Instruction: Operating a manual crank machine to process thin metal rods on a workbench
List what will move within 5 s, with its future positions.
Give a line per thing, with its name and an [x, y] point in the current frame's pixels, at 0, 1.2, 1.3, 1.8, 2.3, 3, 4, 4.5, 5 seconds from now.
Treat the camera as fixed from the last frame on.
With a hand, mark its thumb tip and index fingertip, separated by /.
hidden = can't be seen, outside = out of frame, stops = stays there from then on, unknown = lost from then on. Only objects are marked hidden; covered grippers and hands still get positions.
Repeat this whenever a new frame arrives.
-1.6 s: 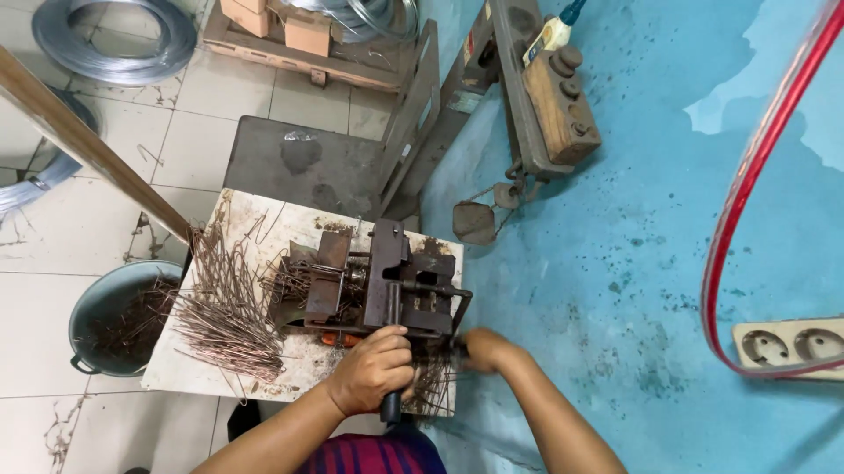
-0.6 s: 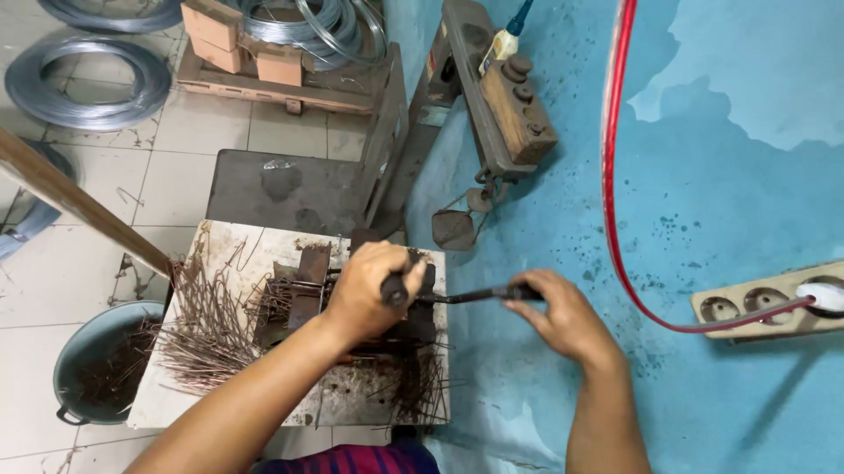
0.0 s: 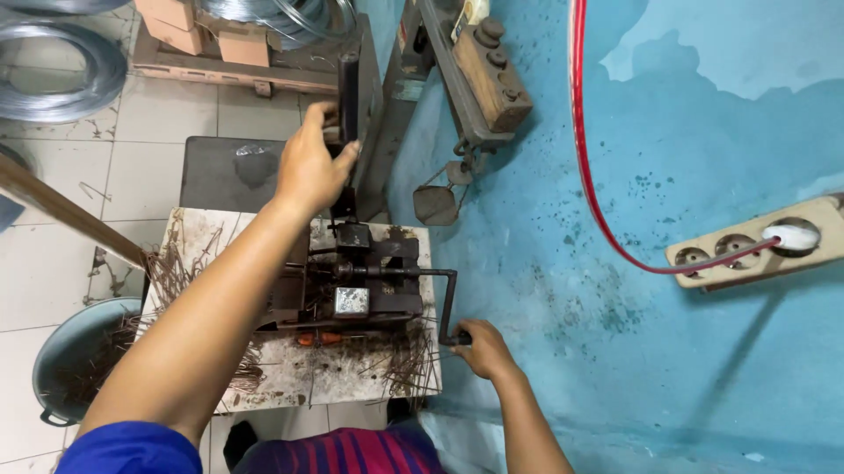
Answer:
black metal crank handle: [448, 308] [432, 282] stops
hinged clamp lever with black grip: [348, 132] [340, 116] stops
thin hooked copper rod: hidden hidden hidden hidden hidden hidden [340, 282] [330, 269] [326, 271]
left hand: [355, 146]/[334, 109] [243, 356]/[235, 338] [238, 365]/[229, 346] [239, 363]/[238, 342] [246, 364]/[236, 339] [250, 362]/[243, 337] [318, 280]/[322, 288] [283, 281]/[284, 276] [313, 304]/[307, 273]
right hand: [452, 351]/[455, 337] [263, 372]/[267, 363] [259, 375]/[266, 367] [268, 371]/[270, 369] [279, 387]/[270, 367] [344, 368]/[336, 350] [386, 314]/[380, 306] [381, 269]/[379, 268] [357, 272]/[353, 272]

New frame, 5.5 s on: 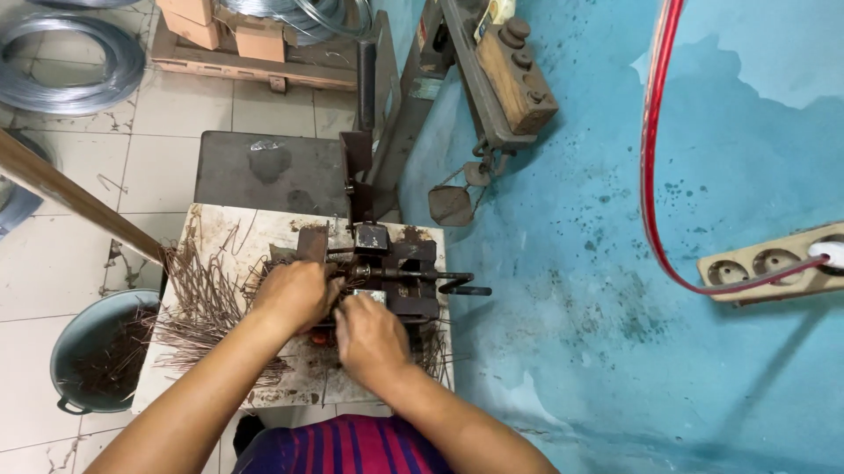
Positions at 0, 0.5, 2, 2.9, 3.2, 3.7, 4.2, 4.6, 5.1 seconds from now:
black metal crank handle: [456, 283] [459, 288] [460, 321] [449, 307] [471, 238] [457, 307] [446, 291] [455, 224] [469, 283]
hinged clamp lever with black grip: [367, 113] [367, 113] [359, 117] [382, 318] stops
left hand: [335, 293]/[326, 291] [319, 286]/[326, 280] [376, 87]/[344, 60] [417, 358]/[396, 366] [415, 356]/[395, 366] [408, 356]/[385, 367] [409, 354]/[387, 367] [410, 351]/[389, 363] [419, 355]/[391, 363]
right hand: [338, 318]/[342, 319] [460, 305]/[472, 282] [467, 374]/[455, 342] [448, 354]/[443, 346] [502, 224]/[508, 212] [487, 367]/[488, 353] [443, 341]/[444, 330] [472, 194]/[481, 180] [500, 334]/[495, 327]

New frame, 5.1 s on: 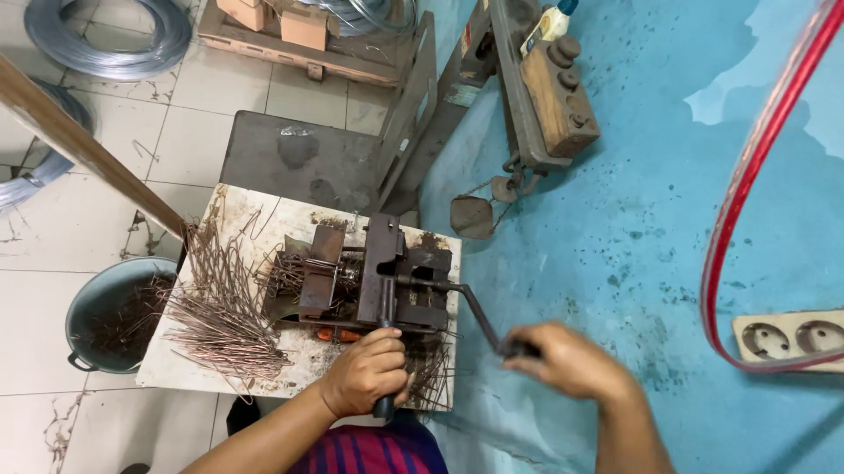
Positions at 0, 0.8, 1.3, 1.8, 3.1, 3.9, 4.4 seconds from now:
black metal crank handle: [481, 319] [466, 340] [482, 347] [471, 315] stops
hinged clamp lever with black grip: [386, 332] [393, 318] [398, 143] [396, 116] stops
left hand: [419, 380]/[390, 384] [436, 346]/[404, 356] [400, 188]/[391, 149] [295, 263]/[301, 248] [250, 351]/[245, 329] [345, 278]/[343, 285] [324, 297]/[316, 279]
right hand: [505, 367]/[500, 358] [455, 374]/[455, 374] [456, 372]/[472, 355] [383, 378]/[391, 362] [334, 358]/[335, 345] [401, 333]/[399, 325] [406, 272]/[406, 274]

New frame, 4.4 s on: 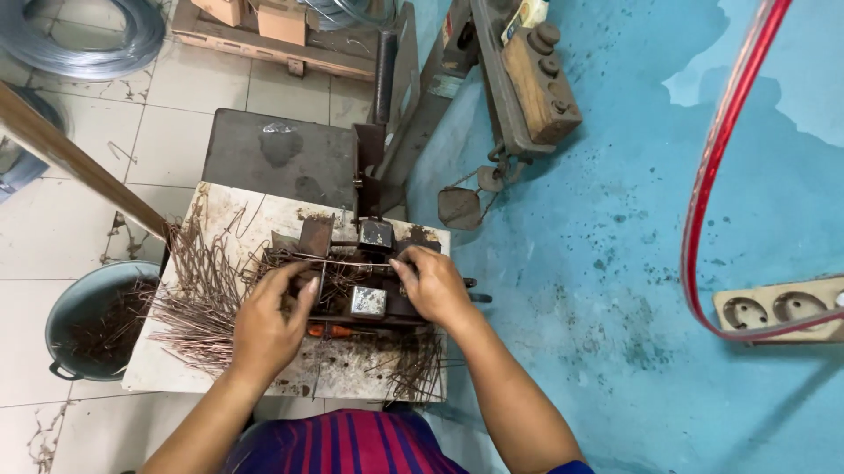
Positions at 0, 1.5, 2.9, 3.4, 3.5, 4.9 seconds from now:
black metal crank handle: [472, 291] [456, 294] [450, 313] [478, 251] [461, 233] [471, 246]
hinged clamp lever with black grip: [381, 105] [381, 105] [386, 104] [391, 269] [376, 308] [375, 319]
left hand: [316, 288]/[308, 271] [322, 282]/[328, 276] [385, 97]/[354, 64] [433, 263]/[400, 273] [413, 348]/[390, 348] [404, 361]/[385, 360]
right hand: [397, 261]/[398, 263] [450, 294]/[457, 306] [442, 363]/[442, 333] [503, 239]/[510, 219] [472, 203]/[477, 185] [508, 233]/[517, 222]

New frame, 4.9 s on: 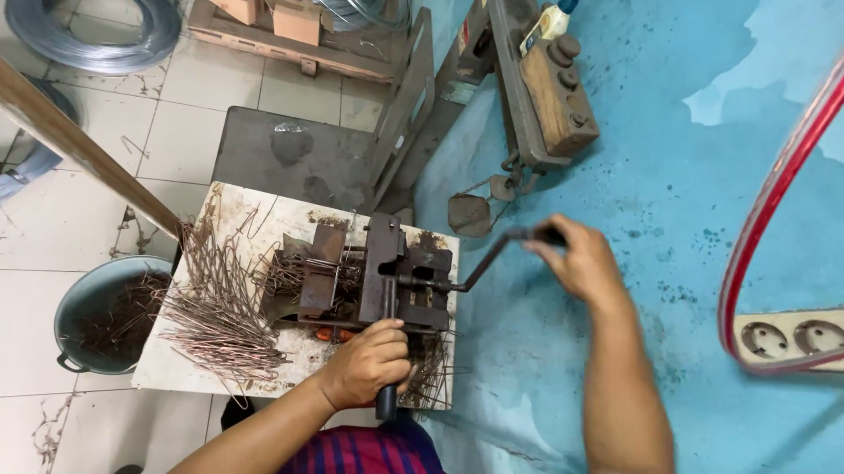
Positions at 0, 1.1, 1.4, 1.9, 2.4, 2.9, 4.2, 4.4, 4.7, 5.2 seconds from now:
black metal crank handle: [487, 261] [459, 336] [489, 270] [458, 302] [489, 340] [473, 319] [472, 305] stops
hinged clamp lever with black grip: [389, 330] [388, 331] [389, 331] [391, 329] [413, 177] [403, 115] stops
thin hooked copper rod: hidden hidden hidden hidden hidden hidden hidden hidden [381, 336] [358, 294]
left hand: [417, 374]/[398, 373] [414, 376]/[402, 371] [418, 374]/[401, 374] [420, 375]/[407, 371] [442, 193]/[413, 171] [363, 200]/[373, 168] [252, 349]/[245, 333] [257, 340]/[246, 324] [391, 353]/[392, 345] [364, 293]/[356, 303]
right hand: [524, 248]/[533, 237] [459, 393]/[470, 385] [527, 259]/[532, 242] [439, 339]/[433, 335] [462, 370]/[475, 378] [444, 342]/[461, 331] [337, 362]/[343, 339] [376, 356]/[378, 353] [391, 332]/[392, 325] [405, 328]/[405, 322]

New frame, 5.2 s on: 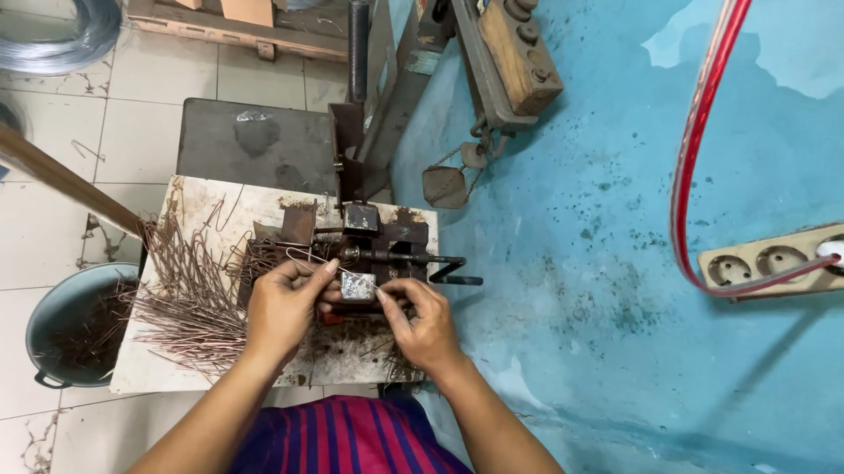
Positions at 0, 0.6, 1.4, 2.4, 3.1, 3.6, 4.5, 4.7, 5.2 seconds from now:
black metal crank handle: [448, 270] [448, 270] [448, 270] [440, 256] [441, 304] [468, 234] [472, 246] [444, 221] [469, 285]
hinged clamp lever with black grip: [357, 79] [357, 79] [357, 79] [357, 79] [358, 94] [378, 244] [372, 306] stops
thin hooked copper rod: [330, 266] [336, 250] hidden hidden hidden hidden hidden hidden hidden
left hand: [335, 264]/[330, 276] [324, 283]/[313, 249] [309, 270]/[315, 262] [308, 280]/[329, 228] [358, 100]/[323, 58] [423, 244]/[406, 242] [405, 339]/[386, 347] stops
right hand: [381, 295]/[380, 290] [369, 255]/[368, 254] [355, 309]/[353, 305] [438, 281]/[434, 235] [446, 358]/[436, 334] [498, 221]/[510, 202] [506, 248]/[515, 234] [452, 197]/[458, 178] [506, 327]/[498, 316]

